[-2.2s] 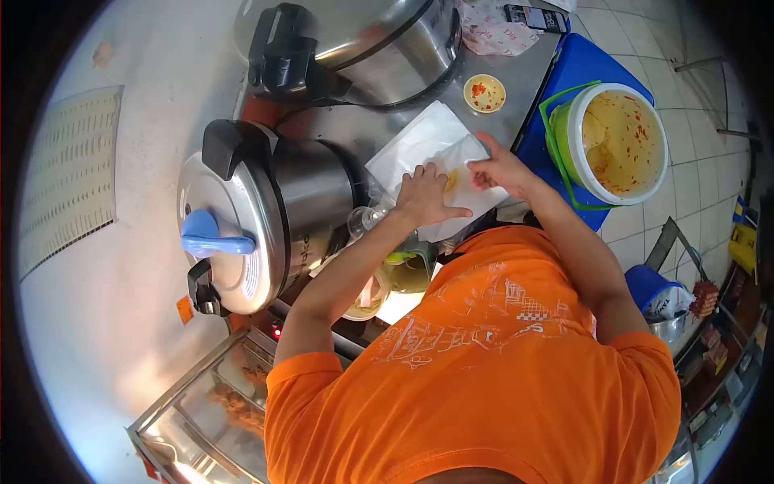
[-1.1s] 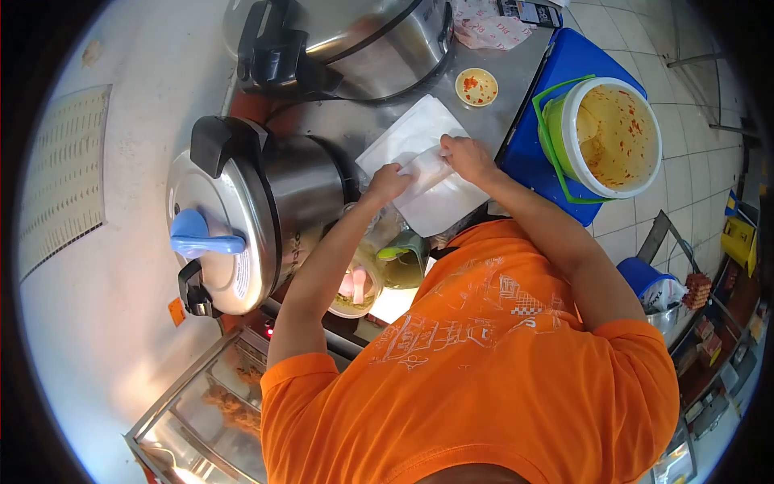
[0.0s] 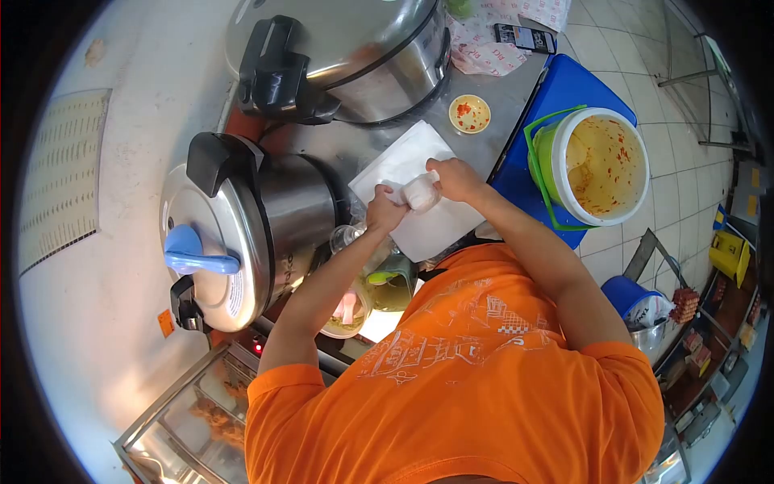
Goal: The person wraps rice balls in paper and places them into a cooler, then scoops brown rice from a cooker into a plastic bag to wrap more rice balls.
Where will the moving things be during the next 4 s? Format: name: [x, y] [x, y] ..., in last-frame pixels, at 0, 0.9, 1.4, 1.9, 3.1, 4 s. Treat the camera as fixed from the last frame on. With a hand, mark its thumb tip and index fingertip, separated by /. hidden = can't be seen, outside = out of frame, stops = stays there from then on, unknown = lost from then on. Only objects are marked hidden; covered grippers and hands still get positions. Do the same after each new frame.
white paper-wrapped rice ball: [420, 192] [452, 232] [541, 302] [527, 383] hidden hidden
left hand: [405, 202]/[399, 201] [415, 228]/[440, 239] [539, 362]/[548, 334] [499, 414]/[511, 399] outside [510, 334]/[501, 329]
right hand: [438, 182]/[434, 179] [475, 225]/[465, 216] [584, 329]/[563, 335] [541, 436]/[528, 433] [624, 163]/[611, 174] [487, 149]/[446, 107]

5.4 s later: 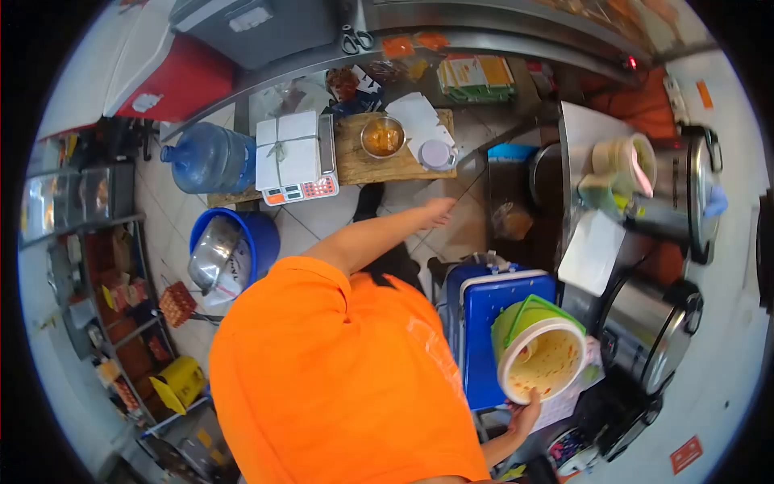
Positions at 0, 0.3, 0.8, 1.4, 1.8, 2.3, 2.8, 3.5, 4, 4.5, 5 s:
white paper-wrapped rice ball: outside outside outside outside outside outside outside [176, 26] stops
green rice bucket with white rim: [538, 352] [516, 284] [436, 125] [422, 113] stops
left hand: [455, 200]/[452, 208] [376, 158]/[371, 163] [367, 163]/[362, 173] [331, 167]/[332, 179] [289, 145]/[293, 147] [216, 176]/[219, 188] [98, 134]/[96, 133] [123, 78]/[124, 75] stops
right hand: [538, 387]/[526, 384] [535, 333]/[528, 328] [454, 145]/[450, 155] [435, 126]/[433, 142] [453, 103]/[463, 118] [362, 1]/[365, 2] outside [181, 26]/[182, 19] [220, 21]/[226, 20] outside outside

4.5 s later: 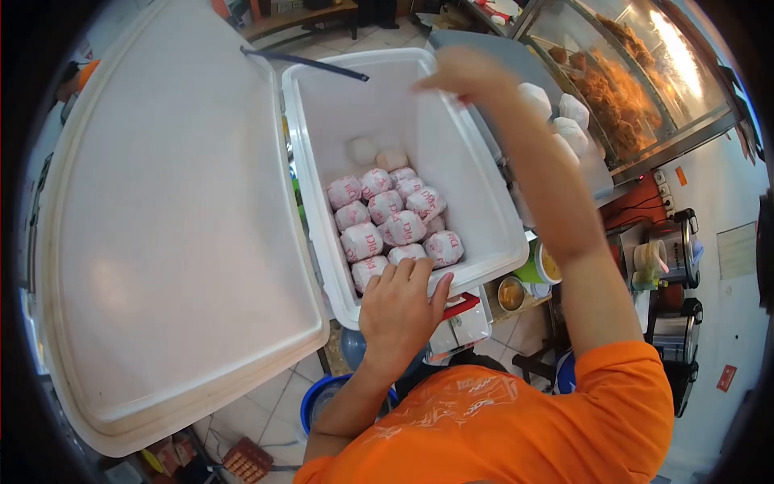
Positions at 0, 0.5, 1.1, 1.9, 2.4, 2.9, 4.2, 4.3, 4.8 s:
white paper-wrapped rice ball: [535, 102] [464, 80] [405, 119] [336, 174] stops
white paper-wrapped rice ball: [565, 151] [565, 151] [565, 151] [565, 151] [565, 151] [551, 149] hidden hidden [362, 163]
white paper-wrapped rice ball: [362, 150] [362, 150] [367, 146] [374, 140] [388, 153] [402, 165] stops
right hand: [417, 86]/[449, 90] [467, 93]/[458, 73] [334, 180]/[329, 175] [376, 160]/[381, 139] [394, 173]/[393, 152] [544, 155]/[559, 132] [353, 165]/[349, 148] [353, 171]/[353, 165] [523, 91]/[549, 94]

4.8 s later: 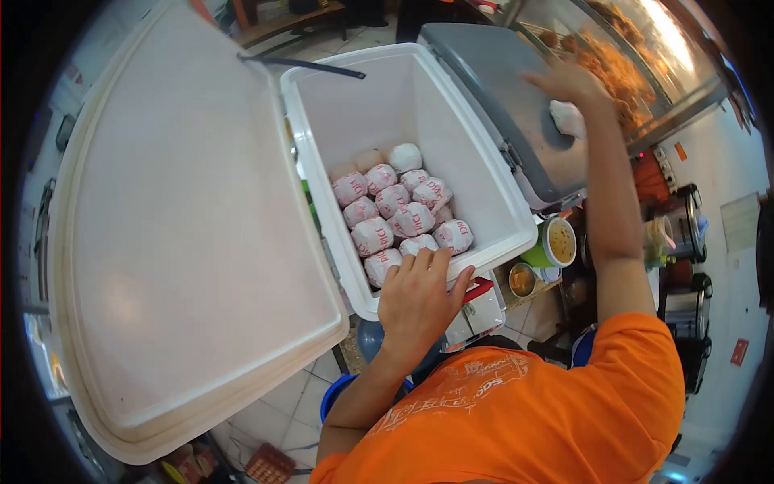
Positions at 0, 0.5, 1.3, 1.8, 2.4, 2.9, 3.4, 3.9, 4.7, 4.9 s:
white paper-wrapped rice ball: [566, 117] [372, 110] [335, 153] [335, 153] [335, 153] hidden hidden hidden hidden hidden
white paper-wrapped rice ball: [567, 92] [567, 92] [498, 77] [435, 73] [355, 144] hidden hidden hidden hidden hidden
left hand: [466, 271]/[445, 258] [466, 272]/[443, 259] [463, 275]/[448, 261] [464, 275]/[446, 268] [465, 282]/[441, 271] [446, 262]/[429, 255] [551, 282]/[534, 262] [655, 342]/[644, 343] [657, 388]/[659, 380] [662, 378]/[664, 370]
right hand: [519, 77]/[544, 77] [390, 120]/[377, 92] [479, 66]/[465, 51] [454, 87]/[427, 69] [362, 149]/[347, 136] [582, 301]/[571, 275] [551, 455]/[550, 452] [597, 440]/[592, 441] [681, 408]/[682, 405] [707, 385]/[710, 382]

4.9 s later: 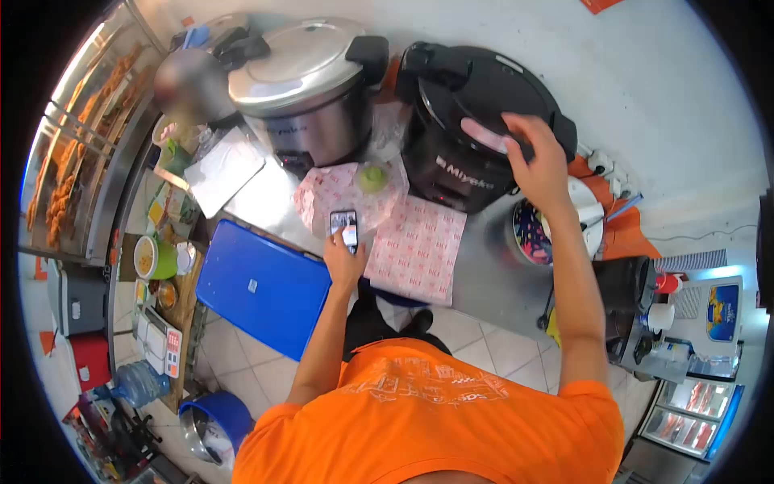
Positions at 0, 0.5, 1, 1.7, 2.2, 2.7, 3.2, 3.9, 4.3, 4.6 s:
green cup lined with plastic bag: [371, 178] [371, 179] [371, 179] [369, 180] [358, 173] [363, 181] [368, 181] [358, 180] [363, 173] [431, 88]
black rice cooker lid: [490, 97] [488, 109] [625, 114] [636, 161] stops
white rice paddle: hidden hidden [479, 135] [479, 135] [477, 133] [452, 106] [438, 112] [470, 130] [466, 148] [528, 118]
left hand: [363, 243]/[346, 228] [365, 188]/[356, 163] [384, 192]/[381, 167] [377, 183]/[373, 158] [367, 164]/[355, 148] [359, 167]/[359, 156] [374, 169]/[368, 158] [361, 164]/[358, 159] [362, 141]/[359, 144] [447, 43]/[441, 47]
right hand: [512, 139]/[509, 119] [452, 56]/[426, 38] [674, 70]/[676, 59] [648, 100]/[649, 90] [491, 150]/[492, 146] [472, 116]/[454, 111] [456, 123]/[452, 124] [489, 136]/[491, 139] [480, 152]/[484, 158] [541, 131]/[543, 143]

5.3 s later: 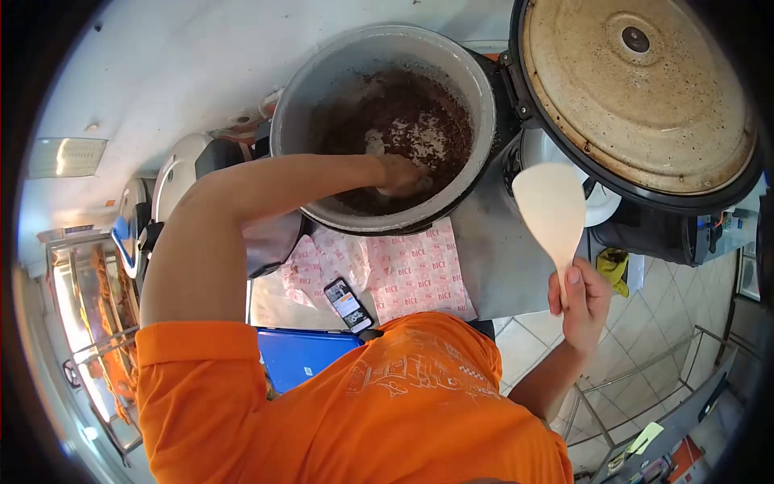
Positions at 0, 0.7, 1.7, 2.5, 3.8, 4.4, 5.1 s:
green cup lined with plastic bag: [409, 180] [365, 153] [412, 163] [339, 129] [342, 143] [270, 142] [427, 276]
white rice paddle: [553, 220] [387, 133] [514, 173] [383, 145] [397, 85] [384, 133] [395, 147]
left hand: [423, 184]/[415, 174] [341, 100]/[369, 103] [428, 141]/[432, 142] [308, 93]/[346, 96] [303, 102]/[339, 100] [216, 127]/[265, 113] [377, 260]/[381, 258]
right hand: [572, 266]/[552, 272] [393, 176]/[397, 148] [531, 232]/[536, 197] [395, 180]/[393, 155] [397, 109]/[403, 111] [393, 164]/[396, 149] [420, 275]/[420, 257]

